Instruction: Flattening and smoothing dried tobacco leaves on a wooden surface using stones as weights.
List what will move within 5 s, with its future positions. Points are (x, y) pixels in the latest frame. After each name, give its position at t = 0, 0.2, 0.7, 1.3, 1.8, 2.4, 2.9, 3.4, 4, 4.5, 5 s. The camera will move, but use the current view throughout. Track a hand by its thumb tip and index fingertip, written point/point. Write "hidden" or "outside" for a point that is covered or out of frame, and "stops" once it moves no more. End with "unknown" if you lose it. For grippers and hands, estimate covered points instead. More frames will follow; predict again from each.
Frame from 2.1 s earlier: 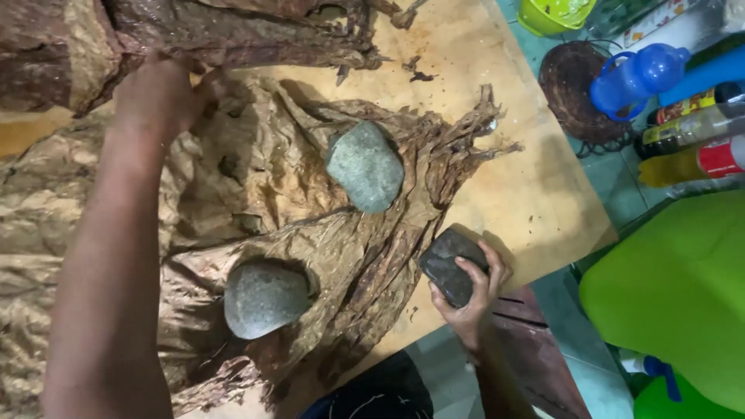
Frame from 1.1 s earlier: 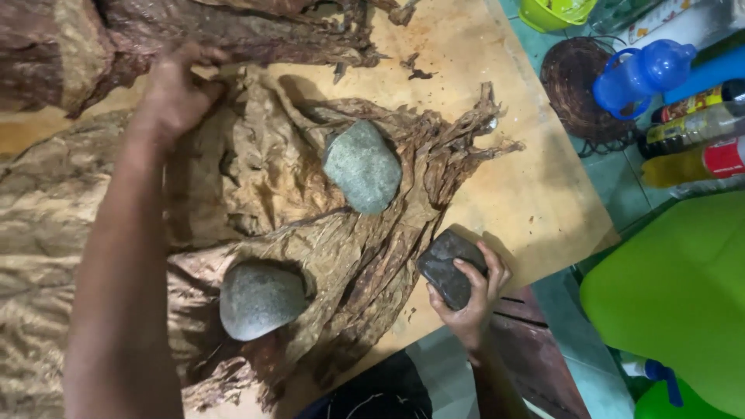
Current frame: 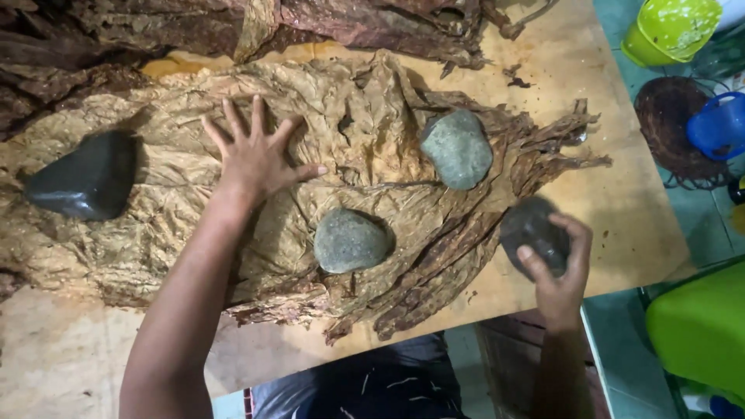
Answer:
dark blocky stone: (534, 237) (489, 198) (304, 119) (312, 99) (307, 105) (332, 106) (314, 93) (322, 108) stops
pale green stone: (456, 149) (456, 149) (456, 149) (456, 149) (456, 149) (456, 149) (456, 149) (456, 149) (466, 146) (470, 152) (475, 164)
large tan tobacco leaf: (291, 192) (292, 192) (288, 191) (273, 190) (271, 192) (305, 179) (303, 187) (315, 189) (331, 186) (319, 186) (317, 186)
left hand: (328, 175)/(299, 121) (324, 174)/(301, 126) (324, 161)/(276, 111) (229, 58)/(216, 45) (242, 45)/(232, 46) (357, 68)/(353, 62) (367, 80)/(373, 64) (348, 48)/(355, 45) (477, 185)/(473, 129) (466, 198)/(511, 154) (457, 204)/(518, 183)
right hand: (521, 249)/(554, 219) (486, 208)/(504, 165) (298, 144)/(305, 99) (306, 133)/(315, 82) (304, 146)/(302, 91) (407, 74)/(410, 85) (451, 77)/(449, 90) (448, 76)/(452, 82) (483, 93)/(481, 93) (457, 103)/(462, 101) (479, 86)/(482, 95)

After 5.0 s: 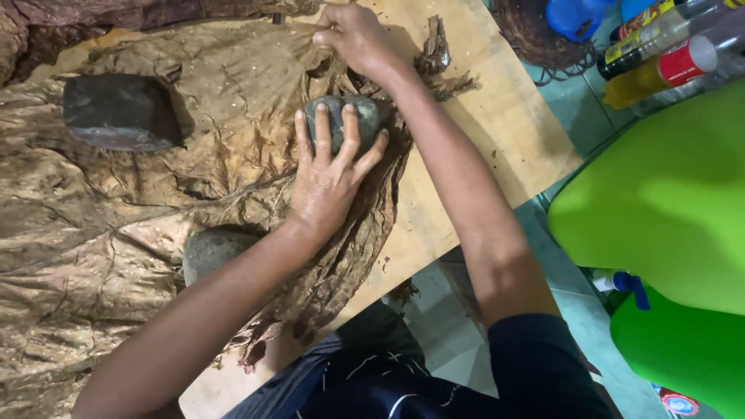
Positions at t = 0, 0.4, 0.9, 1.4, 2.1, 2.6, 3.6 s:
pale green stone: (342, 126) (341, 132) (312, 106) (311, 116) stops
large tan tobacco leaf: (157, 216) (154, 217) (153, 215) (186, 225) (153, 233) (125, 258) (75, 274)
left hand: (342, 175)/(389, 134) (347, 178)/(389, 139) (350, 143)/(297, 76) (260, 126)/(231, 75) (262, 337)/(248, 327) (263, 368)/(274, 354) outside
right hand: (313, 34)/(320, 45) (329, 79)/(335, 73) (338, 81)/(362, 71) (331, 115)/(329, 117) (378, 225)/(374, 229) (368, 242)/(343, 248) (163, 402)/(133, 375)

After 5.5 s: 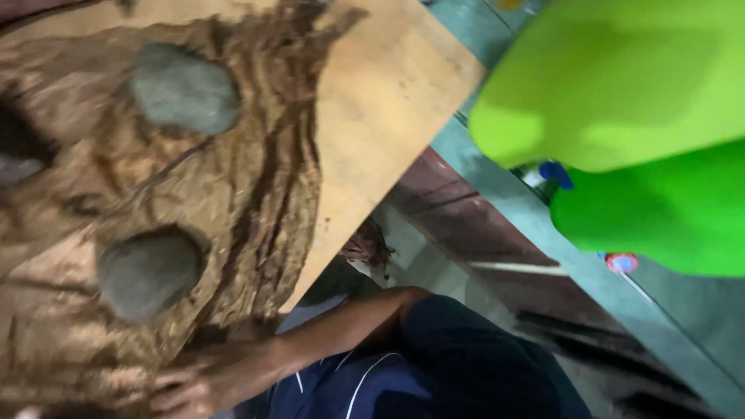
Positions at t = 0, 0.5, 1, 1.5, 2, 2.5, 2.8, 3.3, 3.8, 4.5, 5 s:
large tan tobacco leaf: (82, 227) (79, 235) (77, 243) (80, 240) (94, 259) (85, 246) (77, 245) (73, 243) (66, 265) (61, 283) (61, 283)

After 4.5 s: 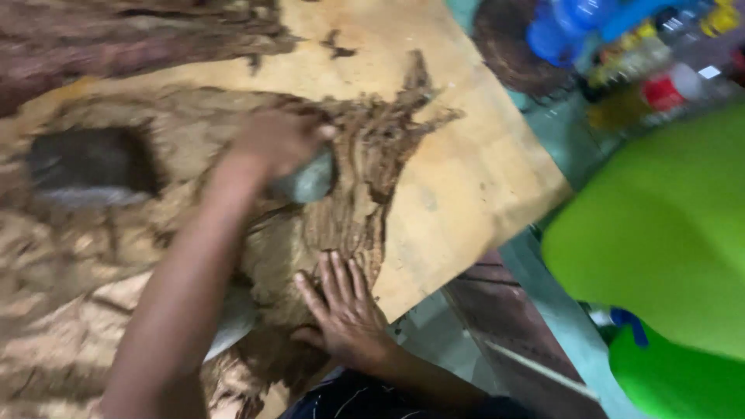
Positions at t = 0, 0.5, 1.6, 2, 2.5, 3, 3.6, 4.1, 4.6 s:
large tan tobacco leaf: (134, 274) (134, 274) (143, 262) (145, 260) (151, 271) (135, 264) (123, 267) (137, 259) (100, 280)
left hand: (337, 129)/(325, 123) (215, 121)/(179, 84) outside outside outside (31, 188)/(0, 173) outside outside outside

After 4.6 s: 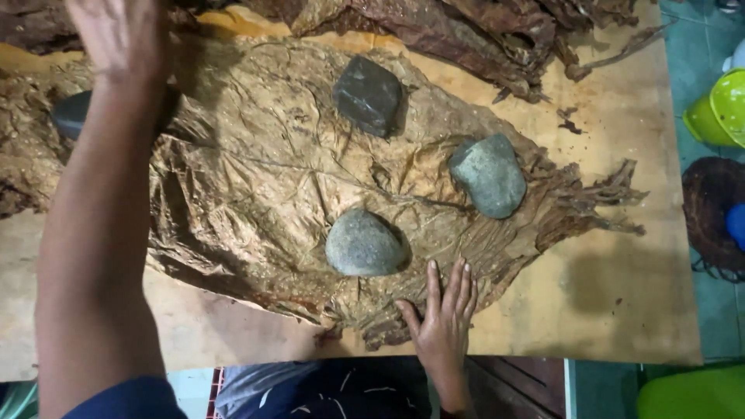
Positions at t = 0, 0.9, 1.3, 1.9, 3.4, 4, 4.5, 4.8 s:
large tan tobacco leaf: (303, 169) (293, 185) (299, 174) (293, 180) (297, 241) (302, 242) (298, 246) (295, 248)
left hand: outside (269, 267)/(222, 211) (272, 333)/(255, 287) (131, 244)/(118, 256) (220, 322)/(216, 306) (267, 349)/(255, 330) (261, 342)/(251, 327) (278, 358)/(256, 326)
right hand: (398, 301)/(433, 261) (410, 317)/(407, 309) (293, 358)/(278, 309) (279, 330)/(255, 322) (294, 371)/(289, 370) (297, 377)/(304, 340) (298, 345)/(298, 345) (296, 355)/(297, 363)

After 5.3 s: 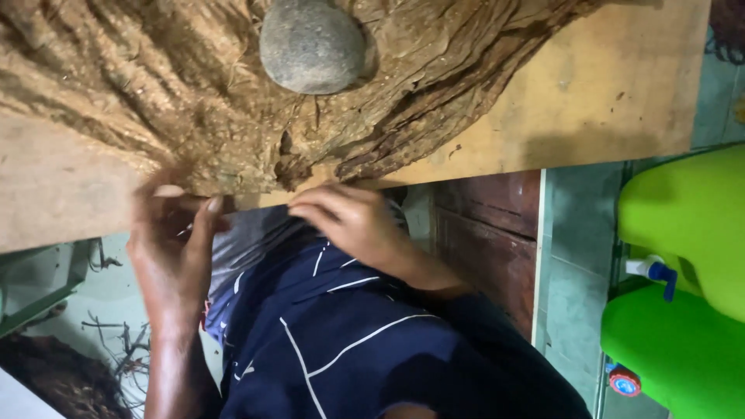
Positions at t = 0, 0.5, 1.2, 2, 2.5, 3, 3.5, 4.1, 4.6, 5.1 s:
large tan tobacco leaf: (227, 52) (235, 23) (257, 3) outside outside outside outside outside outside outside
left hand: (219, 198)/(167, 167) (329, 149)/(334, 128) (355, 165)/(359, 165) (391, 133)/(400, 110) (399, 169)/(419, 124) (415, 135)/(435, 94) (450, 121)/(486, 61) (450, 121)/(476, 70) (458, 123)/(476, 73) (449, 153)/(460, 81)
right hand: (296, 207)/(299, 201) (394, 106)/(387, 101) (397, 125)/(392, 118) (392, 159)/(385, 157) (442, 83)/(480, 56) (451, 111)/(469, 96) (476, 93)/(477, 75) (492, 64)/(513, 52) (572, 78)/(542, 99) (458, 68)/(475, 30)

